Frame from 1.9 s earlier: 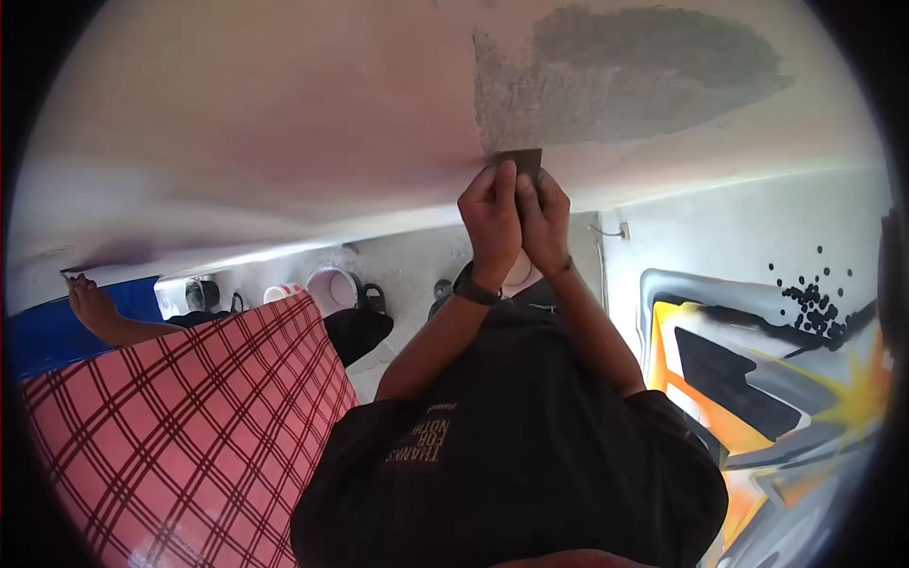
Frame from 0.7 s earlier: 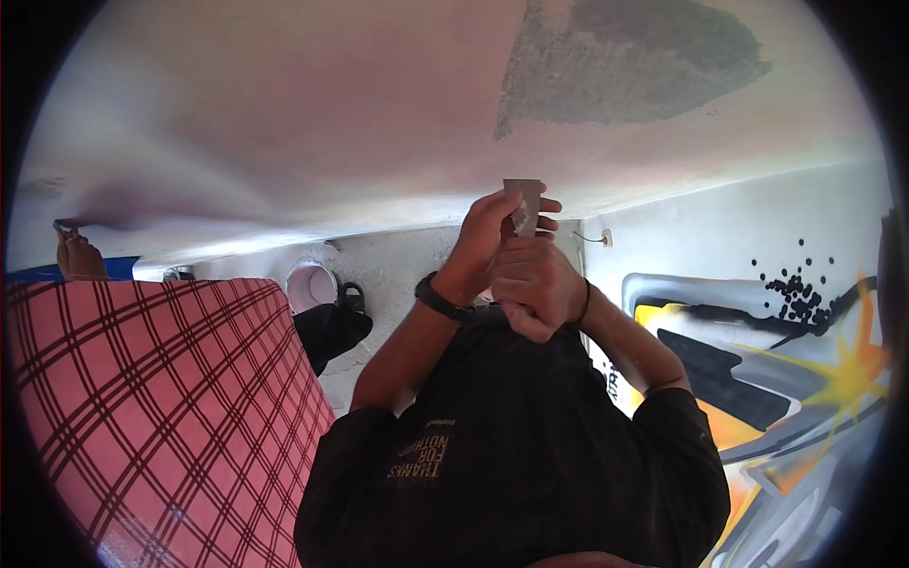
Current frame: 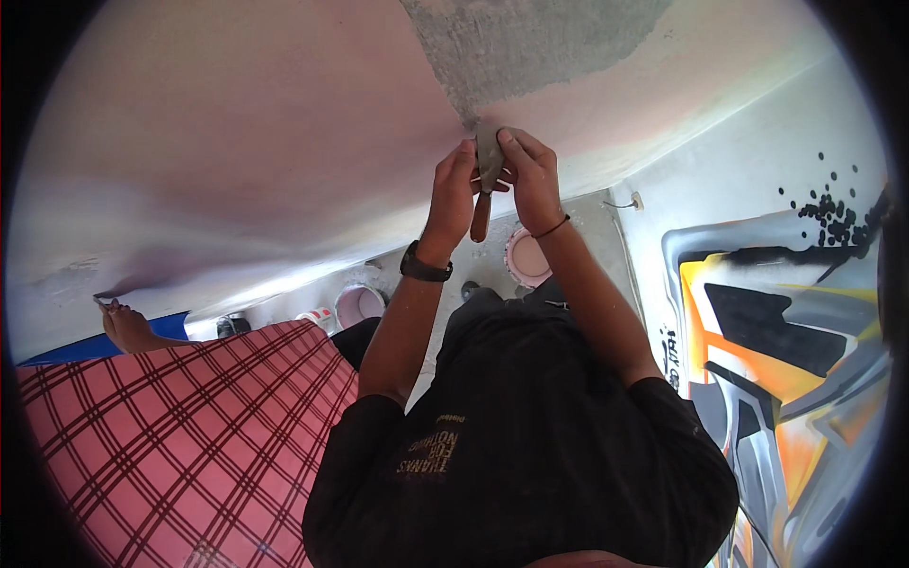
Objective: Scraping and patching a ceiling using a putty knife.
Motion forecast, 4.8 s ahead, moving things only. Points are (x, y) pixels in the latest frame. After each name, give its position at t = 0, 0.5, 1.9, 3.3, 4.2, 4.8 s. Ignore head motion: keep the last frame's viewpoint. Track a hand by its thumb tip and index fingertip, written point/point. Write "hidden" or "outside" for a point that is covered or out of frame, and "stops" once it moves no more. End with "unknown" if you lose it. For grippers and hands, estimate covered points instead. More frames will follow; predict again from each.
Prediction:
metal putty knife with wooden handle: (487, 170) (447, 131) (406, 147) (411, 149) (424, 144) (423, 137)
left hand: (468, 137)/(496, 154) (450, 140)/(440, 160) (403, 154)/(398, 166) (411, 157)/(401, 173) (423, 150)/(409, 167) (422, 144)/(407, 162)
right hand: (504, 135)/(488, 142) (465, 128)/(461, 126) (441, 132)/(468, 151) (422, 156)/(398, 161) (430, 150)/(407, 169) (432, 146)/(405, 163)

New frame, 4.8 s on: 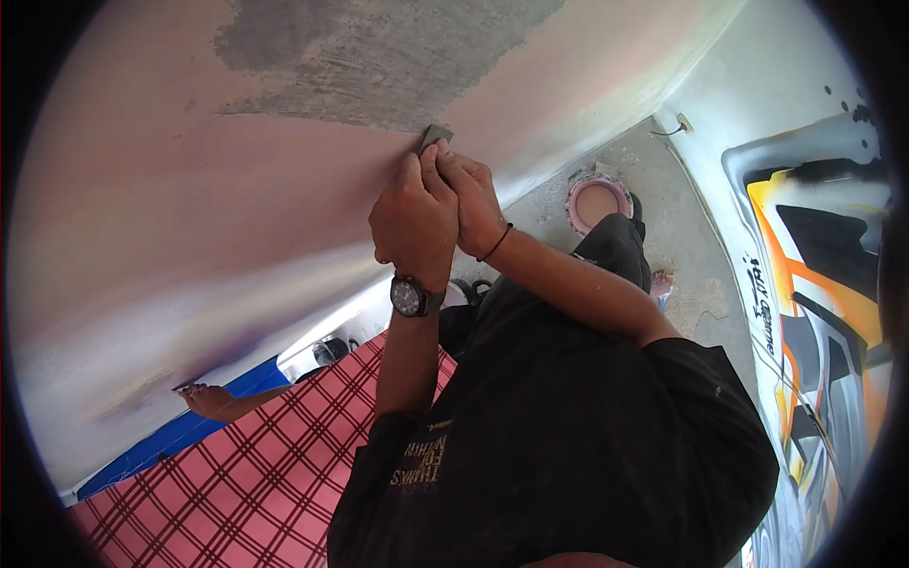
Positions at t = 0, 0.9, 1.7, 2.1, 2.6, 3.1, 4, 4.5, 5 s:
metal putty knife with wooden handle: (433, 141) (430, 142) (427, 146) (435, 142) (432, 150) (439, 138) (453, 136) (445, 142) (441, 146)
left hand: (433, 150)/(427, 172) (430, 151)/(422, 174) (429, 155)/(425, 175) (433, 152)/(427, 176) (432, 158)/(429, 181) (439, 145)/(434, 167) (451, 144)/(443, 168) (446, 149)/(437, 177) (444, 149)/(436, 172)

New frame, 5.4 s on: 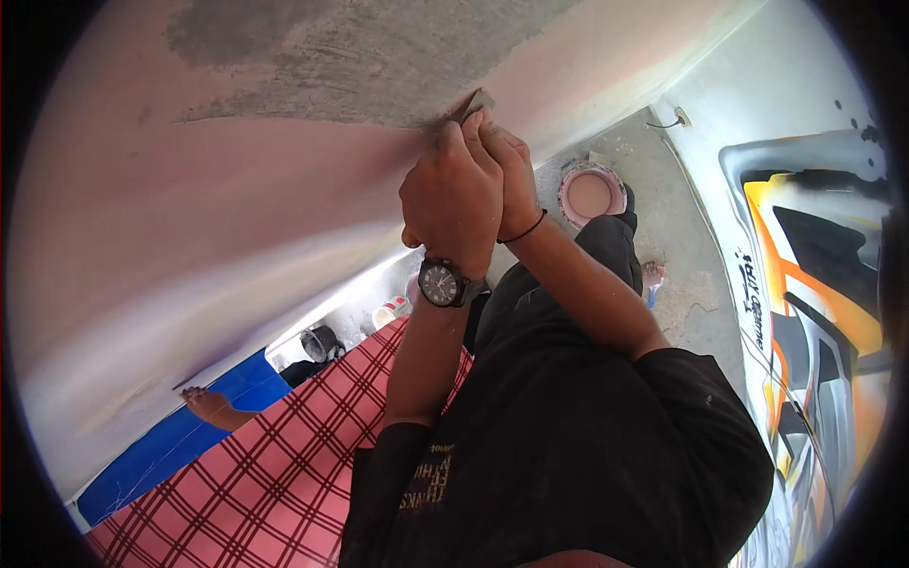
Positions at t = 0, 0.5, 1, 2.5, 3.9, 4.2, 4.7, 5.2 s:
metal putty knife with wooden handle: (473, 108) (500, 95) (488, 114) (558, 51) (565, 75) (573, 77) (543, 92) (526, 107)
left hand: (478, 128)/(465, 156) (508, 103)/(494, 117) (496, 122)/(486, 134) (556, 70)/(531, 100) (575, 83)/(552, 106) (577, 93)/(567, 110) (544, 103)/(536, 123) (521, 121)/(512, 142)
right hand: (482, 118)/(462, 143) (487, 118)/(480, 134) (507, 122)/(480, 145) (563, 67)/(531, 84) (576, 83)/(554, 104) (583, 79)/(565, 104) (554, 91)/(538, 119) (547, 88)/(530, 102)

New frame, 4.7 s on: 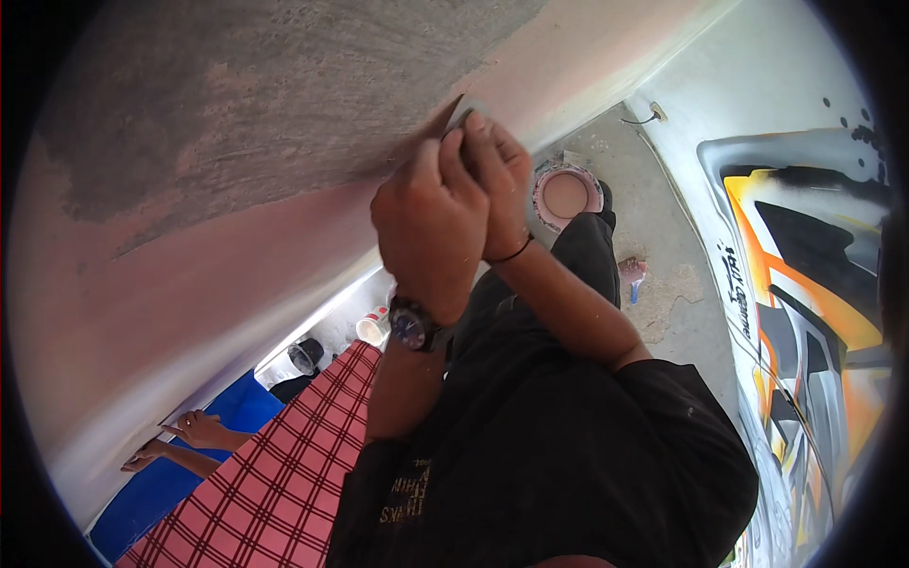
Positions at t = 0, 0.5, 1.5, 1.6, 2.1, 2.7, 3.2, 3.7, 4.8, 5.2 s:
metal putty knife with wooden handle: (459, 118) (444, 136) (484, 80) (474, 90) (472, 99) (479, 80) (443, 98) (450, 81) (413, 125) (440, 86)
left hand: (456, 134)/(454, 155) (438, 154)/(434, 176) (477, 107)/(468, 129) (471, 114)/(463, 131) (474, 112)/(469, 133) (475, 101)/(467, 125) (439, 124)/(435, 151) (446, 112)/(443, 135) (413, 140)/(415, 156) (431, 116)/(430, 133)
right hand: (473, 115)/(458, 148) (466, 111)/(450, 129) (501, 66)/(480, 95) (493, 74)/(473, 103) (500, 75)/(483, 104) (500, 60)/(481, 93) (461, 81)/(449, 117) (473, 66)/(456, 100) (437, 94)/(422, 129) (459, 69)/(440, 101)

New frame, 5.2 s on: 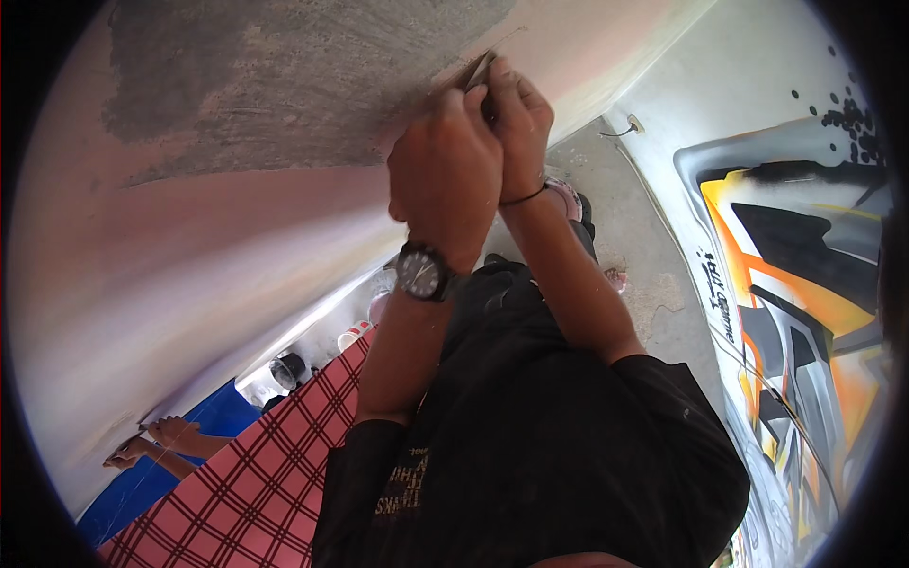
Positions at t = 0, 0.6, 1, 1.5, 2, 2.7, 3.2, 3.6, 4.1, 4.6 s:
metal putty knife with wooden handle: (480, 75) (476, 79) (503, 59) (489, 68) (492, 68) (534, 106) (533, 136) (497, 213) (478, 193) (445, 125)
left hand: (473, 98)/(466, 115) (470, 98)/(462, 118) (496, 84)/(483, 107) (485, 89)/(473, 117) (483, 87)/(473, 109) (522, 114)/(530, 136) (508, 170)/(508, 165) (471, 225)/(474, 221) (431, 199)/(440, 195) (444, 142)/(461, 141)
right hand: (496, 64)/(477, 89) (495, 64)/(477, 93) (520, 50)/(499, 80) (512, 51)/(490, 81) (508, 56)/(488, 85) (538, 90)/(519, 93) (524, 110)/(515, 126) (520, 214)/(526, 213) (509, 206)/(512, 214) (457, 141)/(463, 155)

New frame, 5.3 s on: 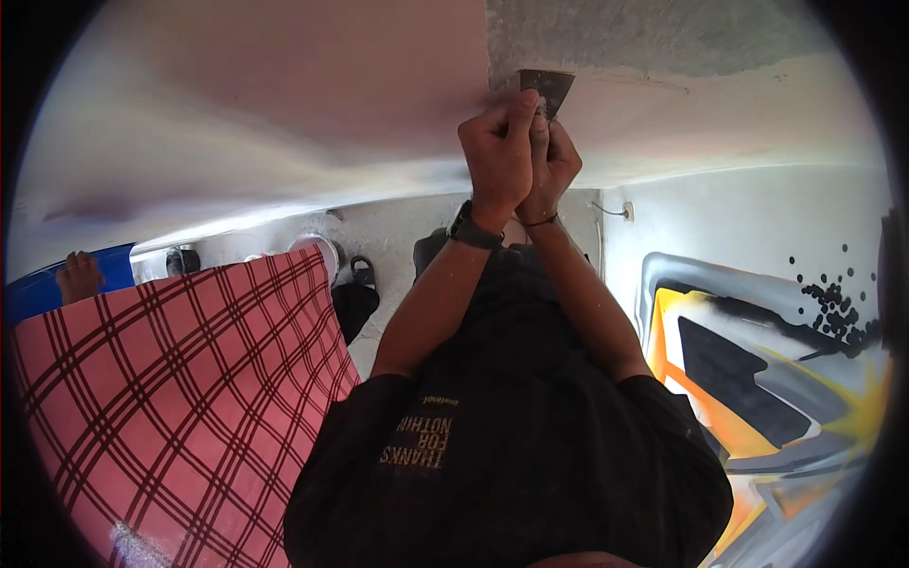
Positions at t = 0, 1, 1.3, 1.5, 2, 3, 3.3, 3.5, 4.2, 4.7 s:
metal putty knife with wooden handle: (544, 98) (542, 89) (555, 91) (566, 92) (563, 104) (574, 108) (585, 107) (581, 106) (562, 104) (562, 98)
left hand: (528, 97)/(533, 126) (528, 87)/(534, 119) (544, 84)/(548, 122) (554, 89)/(554, 126) (556, 100)/(557, 133) (565, 104)/(563, 138) (574, 103)/(575, 136) (570, 101)/(574, 132) (549, 97)/(553, 134) (550, 91)/(553, 127)
right hand: (535, 119)/(527, 142) (537, 113)/(523, 135) (547, 114)/(537, 136) (555, 115)/(545, 138) (556, 124)/(546, 147) (567, 126)/(557, 146) (578, 124)/(566, 148) (574, 124)/(565, 149) (557, 125)/(548, 144) (556, 118)/(547, 139)

